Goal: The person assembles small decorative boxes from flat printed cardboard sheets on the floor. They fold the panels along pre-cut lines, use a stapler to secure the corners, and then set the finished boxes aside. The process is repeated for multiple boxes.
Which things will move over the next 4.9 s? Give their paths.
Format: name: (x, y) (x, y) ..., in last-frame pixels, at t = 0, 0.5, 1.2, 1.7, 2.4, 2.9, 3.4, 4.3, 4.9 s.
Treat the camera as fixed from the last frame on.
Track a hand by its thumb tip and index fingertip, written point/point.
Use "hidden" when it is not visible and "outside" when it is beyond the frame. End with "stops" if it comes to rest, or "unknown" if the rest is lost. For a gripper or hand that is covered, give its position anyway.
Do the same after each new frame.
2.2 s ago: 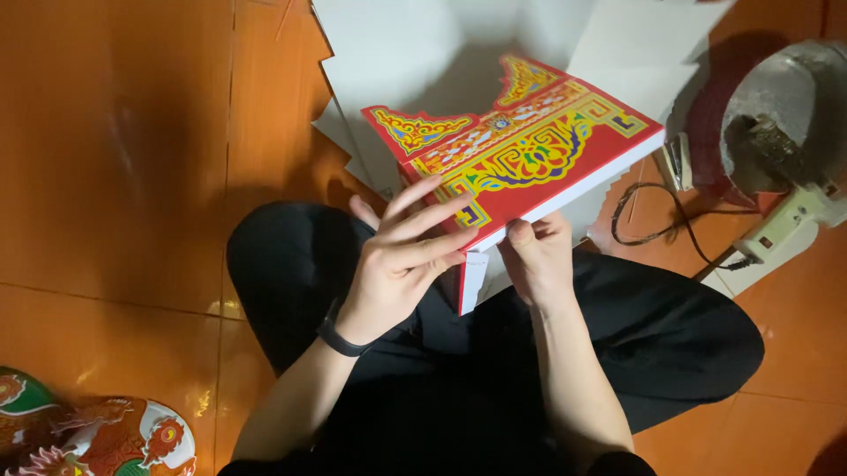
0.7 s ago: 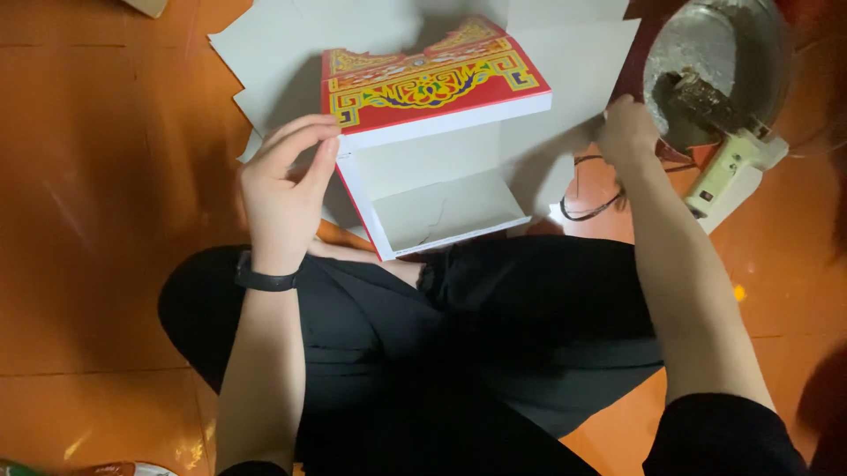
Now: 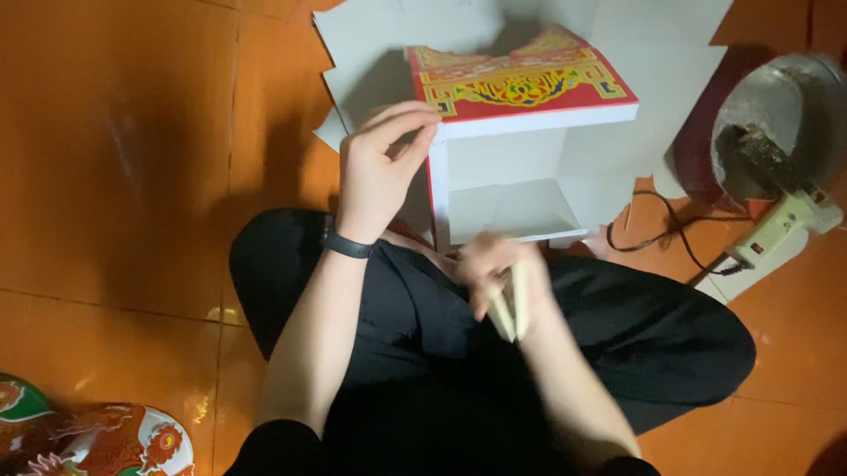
red decorated cardboard box: (519, 139) (516, 143) (529, 140) (534, 142) (463, 177) (512, 150) (544, 178) (562, 211) (540, 210)
cream stapler: (510, 301) (506, 251) (455, 168) (453, 168) (397, 282) (691, 238) hidden hidden (702, 223)
left hand: (437, 126)/(442, 120) (439, 133)/(444, 129) (439, 140)/(446, 137) (439, 163)/(450, 146) (537, 56)/(528, 42) (419, 19)/outside (435, 118)/(411, 52) (480, 157)/(519, 94) (470, 183)/(487, 135)
right hand: (516, 242)/(494, 260) (490, 257)/(487, 246) (440, 187)/(450, 142) (432, 180)/(440, 146) (401, 305)/(381, 265) (691, 190)/(687, 189) (686, 143)/(686, 146) (697, 170)/(709, 145) (673, 192)/(644, 153)

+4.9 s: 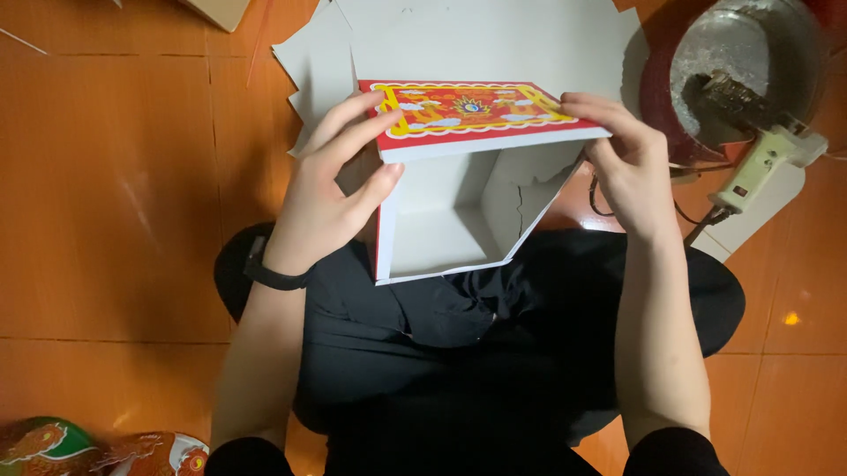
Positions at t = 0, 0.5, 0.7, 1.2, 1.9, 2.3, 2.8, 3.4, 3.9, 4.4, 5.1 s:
red decorated cardboard box: (470, 178) (465, 172) (467, 172) (463, 171) (407, 134) (415, 135) (405, 138) (402, 138) (402, 139) (423, 131) (423, 107)
left hand: (391, 162)/(396, 114) (418, 171)/(404, 114) (421, 175)/(409, 114) (399, 201)/(418, 182) (352, 141)/(349, 148) (401, 165)/(387, 100) (428, 143)/(388, 88) (410, 125)/(405, 94) (365, 126)/(374, 96) (376, 135)/(378, 139) (363, 109)/(361, 118)
right hand: (600, 141)/(564, 108) (559, 162)/(557, 123) (563, 162)/(575, 114) (564, 149)/(568, 128) (498, 81)/(493, 74) (500, 112)/(484, 83) (448, 87)/(438, 75) (428, 116)/(411, 86) (460, 91)/(444, 65) (513, 32)/(506, 2) (637, 179)/(643, 174)

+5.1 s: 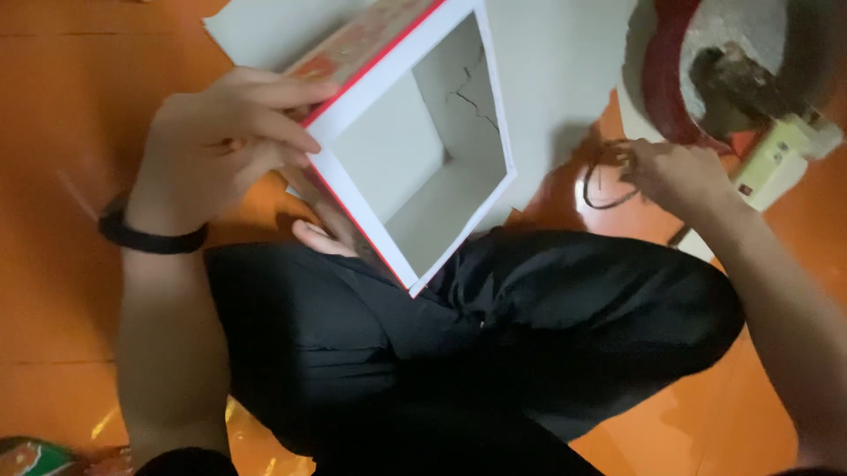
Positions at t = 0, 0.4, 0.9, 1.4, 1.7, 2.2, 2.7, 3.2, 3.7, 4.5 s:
red decorated cardboard box: (390, 132) (348, 151) (322, 161) (386, 153) (352, 214) (318, 251) (337, 210) (329, 229) (436, 194) (438, 196)
cream stapler: hidden (358, 201) (239, 204) (327, 284) (324, 332) (394, 287) (383, 312) (319, 376) (370, 293) (320, 253)
left hand: (314, 138)/(311, 151) (305, 148)/(302, 159) (304, 165)/(300, 123) (327, 194)/(339, 191) (413, 136)/(435, 100) (377, 184)/(391, 163) (351, 307)/(367, 293) (280, 318)/(282, 321) (322, 217)/(318, 213) (329, 181)/(334, 170)
right hand: (633, 174)/(639, 167) (407, 156)/(376, 163) (349, 149)/(354, 178) (363, 281)/(339, 226) (339, 339)/(303, 282) (434, 159)/(371, 151) (430, 197)/(396, 149) (403, 241)/(394, 165) (405, 204)/(400, 189) (355, 235)/(364, 192)

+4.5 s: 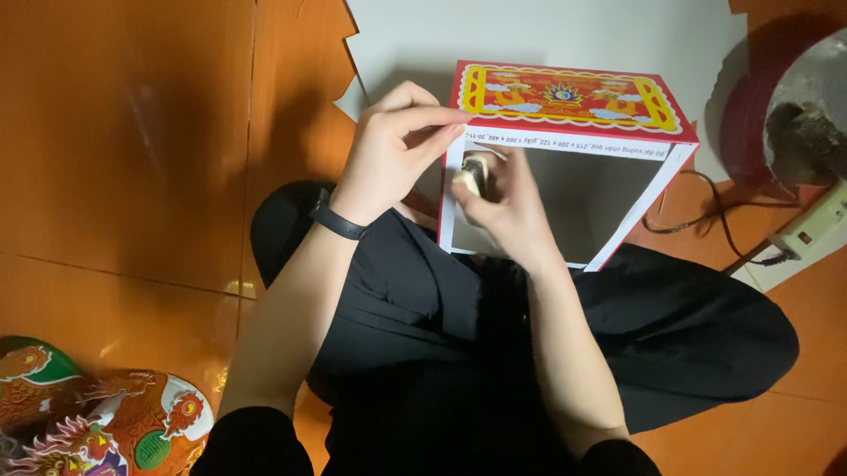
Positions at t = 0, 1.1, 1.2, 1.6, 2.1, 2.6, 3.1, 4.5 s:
red decorated cardboard box: (562, 159) (577, 162) (582, 162) (580, 160) (586, 168) (568, 167) (575, 214) (29, 254)
cream stapler: (471, 176) (460, 179) (463, 179) (461, 191) (457, 230) (588, 270) (720, 209) (689, 221)
left hand: (459, 126)/(468, 116) (453, 144)/(472, 147) (455, 152)/(475, 149) (470, 201)/(481, 155) (455, 196)/(476, 177) (504, 148)/(495, 121) (521, 311)/(519, 293) (81, 320)/(36, 329)
right hand: (458, 187)/(474, 150) (449, 183)/(483, 129) (451, 184)/(488, 130) (450, 203)/(478, 155) (446, 239)/(458, 209) (595, 297)/(584, 267) (771, 225)/(700, 195) (204, 241)/(209, 205)

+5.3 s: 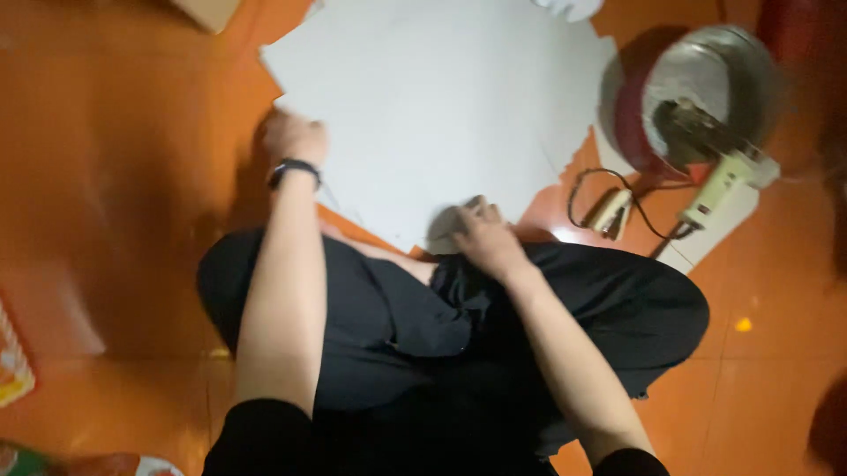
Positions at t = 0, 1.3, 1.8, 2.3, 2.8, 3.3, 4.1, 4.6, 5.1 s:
flat cardboard box blank, white with red print: (443, 112) (468, 101) (491, 98) (465, 93) (491, 107) (484, 110) (476, 111) (450, 101) (455, 66)
left hand: (320, 127)/(305, 127) (361, 78)/(365, 80) (350, 79)/(366, 66) (384, 86)/(390, 83) (415, 84)/(428, 96) (385, 43)/(388, 73) (370, 85)/(371, 98) (301, 90)/(299, 67) (332, 81)/(333, 73)
right hand: (453, 237)/(454, 211) (412, 170)/(420, 167) (425, 140)/(419, 132) (427, 189)/(409, 157) (510, 139)/(530, 103) (397, 201)/(411, 154) (453, 142)/(484, 120) (370, 231)/(384, 194) (385, 194)/(393, 144)

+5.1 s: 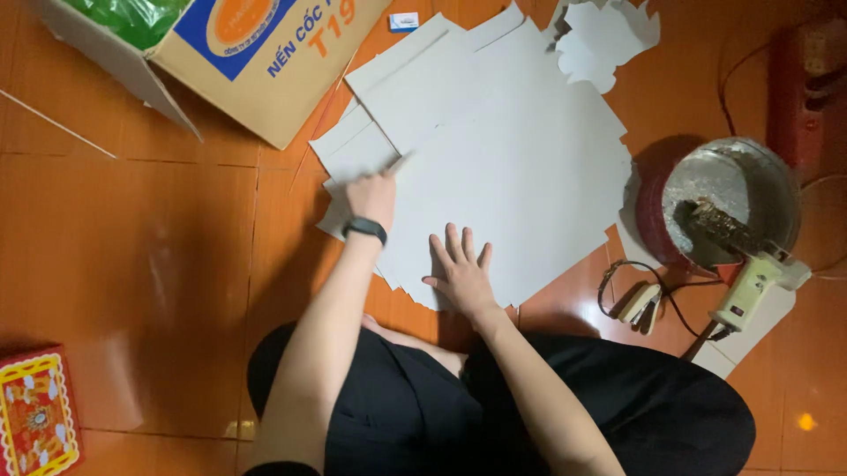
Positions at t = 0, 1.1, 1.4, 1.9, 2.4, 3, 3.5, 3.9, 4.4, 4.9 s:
flat cardboard box blank, white with red print: (490, 172) (487, 171) (486, 172) (481, 172) (478, 167) (488, 164) (479, 154) (476, 151) (470, 156) (448, 180)
left hand: (380, 182)/(381, 175) (428, 222)/(420, 184) (484, 316)/(474, 263) (426, 245)/(401, 221) (463, 250)/(473, 235) (463, 269)/(476, 239) (475, 234)/(462, 224) (490, 231)/(496, 203) (469, 196)/(457, 161) (461, 210)/(458, 200)
right hand: (422, 282)/(431, 237) (475, 288)/(499, 269) (470, 267)/(475, 275) (431, 299)/(431, 265) (562, 247)/(576, 231) (585, 225)/(586, 227) (519, 213)/(550, 185) (495, 207)/(521, 177) (481, 222)/(515, 184) (489, 212)/(488, 198)

